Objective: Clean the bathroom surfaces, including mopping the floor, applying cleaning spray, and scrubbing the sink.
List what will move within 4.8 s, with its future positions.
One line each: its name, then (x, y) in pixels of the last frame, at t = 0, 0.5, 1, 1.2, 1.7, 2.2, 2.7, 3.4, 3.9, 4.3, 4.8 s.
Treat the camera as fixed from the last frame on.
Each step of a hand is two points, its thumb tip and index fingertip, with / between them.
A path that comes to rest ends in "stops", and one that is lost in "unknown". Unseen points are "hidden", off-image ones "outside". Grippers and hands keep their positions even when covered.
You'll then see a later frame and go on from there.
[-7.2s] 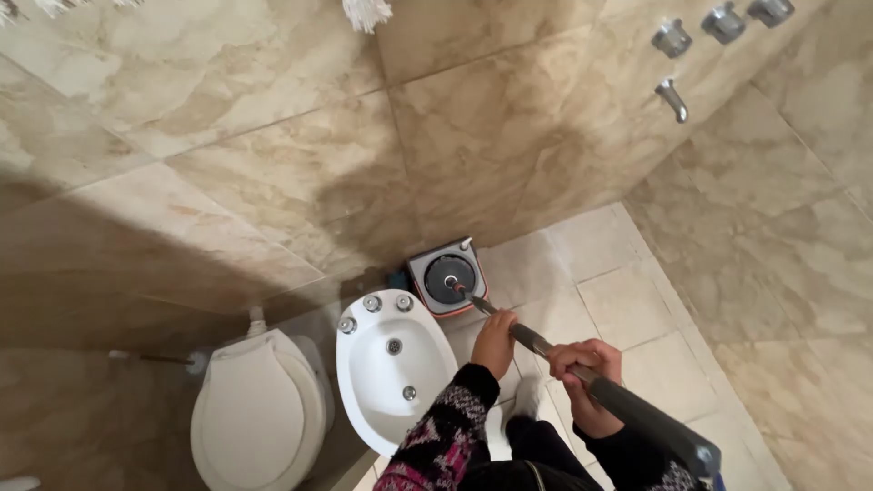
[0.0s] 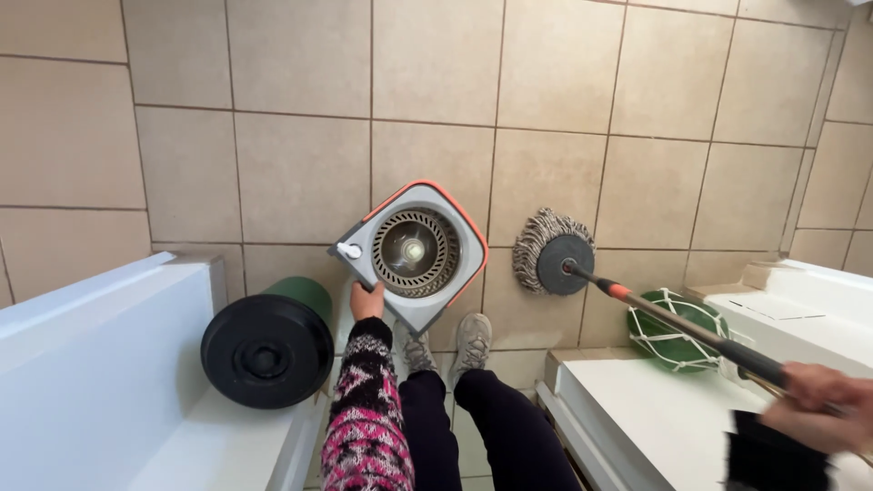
spin mop with metal handle: (618, 292) (631, 446) hidden hidden hidden hidden outside hidden outside hidden hidden
gray and orange mop bucket: (413, 255) (397, 290) stops
left hand: (383, 278)/(368, 275) (412, 404)/(405, 390) outside outside outside outside outside outside outside outside outside

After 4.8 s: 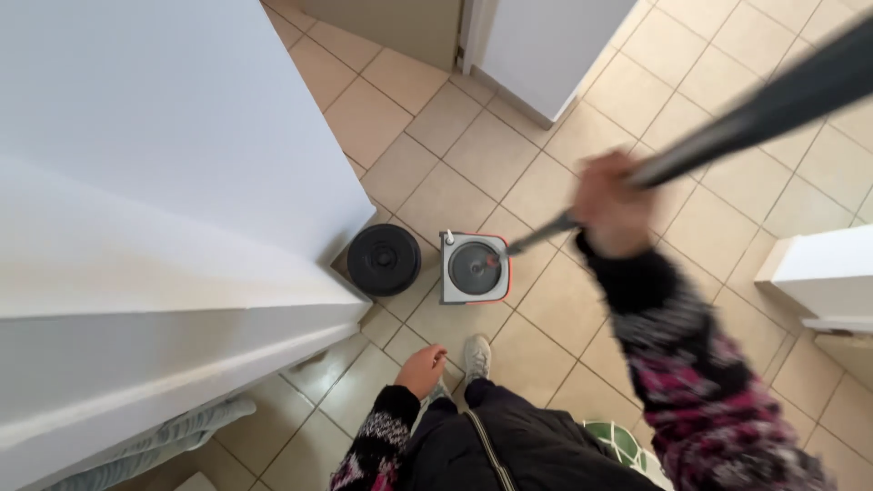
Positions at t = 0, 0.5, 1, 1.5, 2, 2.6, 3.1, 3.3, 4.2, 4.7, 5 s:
spin mop with metal handle: (496, 259) (487, 256) (522, 268) (565, 278) (571, 269) (535, 237) (509, 227) (519, 226) (535, 219) (494, 242) (432, 245)
left hand: (445, 352)/(445, 348) (452, 345)/(451, 340) (472, 345)/(471, 340) (473, 347)/(471, 343) (479, 331)/(478, 327) (541, 237)/(526, 231) (525, 224)/(515, 215) (540, 239)/(524, 216) (549, 222)/(521, 199) (433, 351)/(417, 341) (403, 390)/(393, 382)
right hand: (603, 169)/(606, 190) (516, 202)/(524, 216) (595, 193)/(597, 217) (742, 195)/(731, 217) outside/(839, 194) (678, 109)/(668, 70) (502, 225)/(510, 198) (503, 236)/(494, 224) (547, 152)/(544, 142) (470, 216)/(478, 215) (396, 237)/(409, 225)

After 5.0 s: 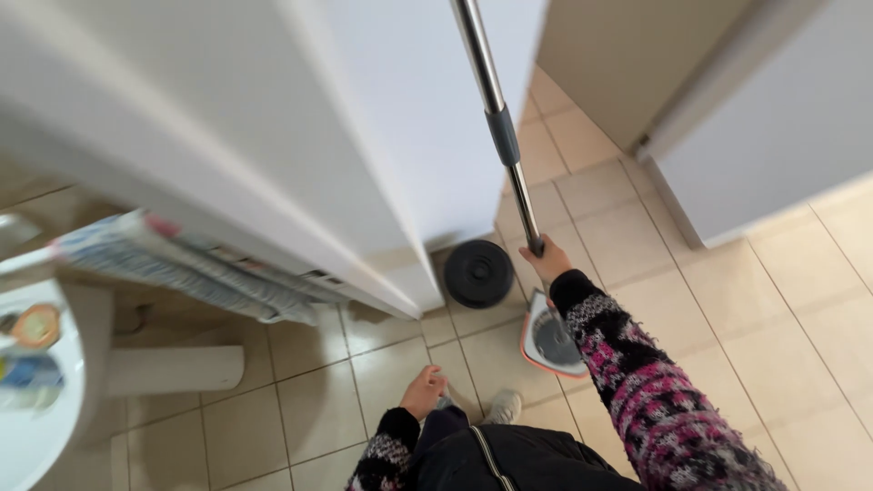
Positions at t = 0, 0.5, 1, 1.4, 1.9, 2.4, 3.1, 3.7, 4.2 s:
spin mop with metal handle: (544, 273) (561, 309) hidden hidden hidden hidden hidden hidden hidden
clear spray bottle: hidden (39, 420) (39, 420) (39, 420) outside outside outside outside outside
white spray nozzle with tube: hidden hidden (34, 393) outside outside outside outside outside outside
left hand: (449, 375)/(443, 365) (347, 438)/(345, 430) outside outside outside outside outside outside outside
right hand: (519, 248)/(533, 245) (532, 272)/(551, 260) (254, 352)/(261, 353) (30, 402)/outside (88, 361)/(52, 355) outside outside outside outside

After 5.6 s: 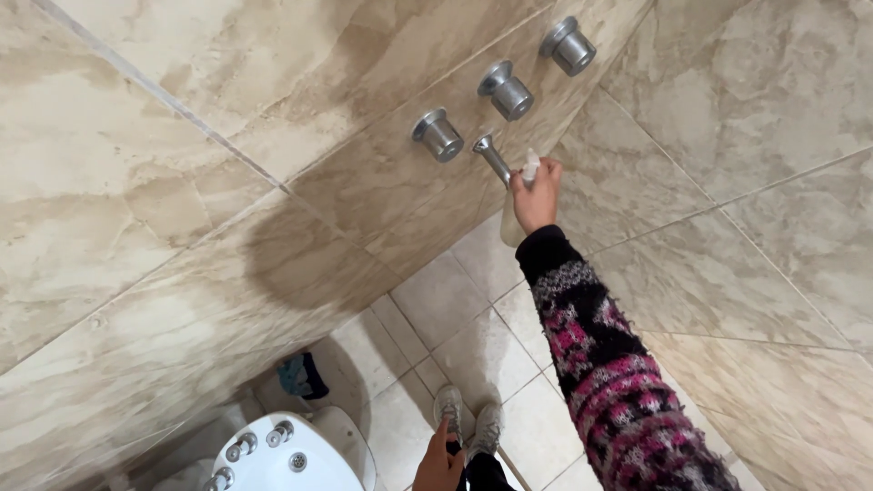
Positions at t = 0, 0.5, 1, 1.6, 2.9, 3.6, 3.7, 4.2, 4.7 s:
clear spray bottle: (514, 220) (521, 221) (526, 225) (535, 217) (542, 292) outside outside outside outside
white spray nozzle with tube: (531, 166) (544, 163) (531, 171) (554, 161) (565, 247) (542, 444) (539, 467) outside outside
left hand: (464, 452)/(445, 413) (463, 453)/(445, 415) (465, 455)/(447, 417) (464, 457)/(446, 418) (473, 477)/(453, 442) outside/(512, 473) outside outside outside
right hand: (514, 173)/(531, 160) (525, 170)/(542, 166) (522, 178)/(539, 167) (539, 169)/(556, 161) (544, 250)/(551, 242) outside/(528, 440) outside/(532, 459) outside outside

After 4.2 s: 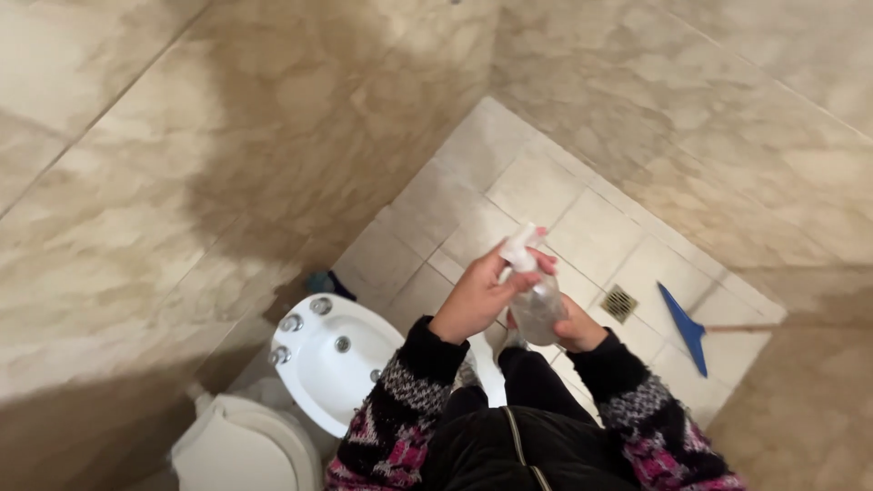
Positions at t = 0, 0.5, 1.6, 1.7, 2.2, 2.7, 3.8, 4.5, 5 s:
clear spray bottle: (536, 308) (634, 284) (711, 294) (713, 290) (724, 299) (698, 294) outside (660, 238) (505, 160)
white spray nozzle with tube: (520, 250) (616, 232) (716, 267) (698, 265) (734, 265) (702, 210) (502, 257) (433, 299) (352, 360)
left hand: (542, 279)/(551, 246) (653, 251)/(644, 214) (738, 289)/(726, 249) (736, 281)/(711, 246) (740, 285)/(746, 243) (735, 228)/(705, 186) (517, 260)/(496, 238) (444, 299)/(422, 283) (365, 358)/(343, 346)
right hand: (563, 327)/(514, 293) (628, 306)/(649, 263) (663, 303)/(725, 281) (668, 300)/(732, 281) (669, 306)/(725, 280) (671, 299)/(731, 284) outside (647, 256)/(673, 226) (506, 184)/(520, 149)

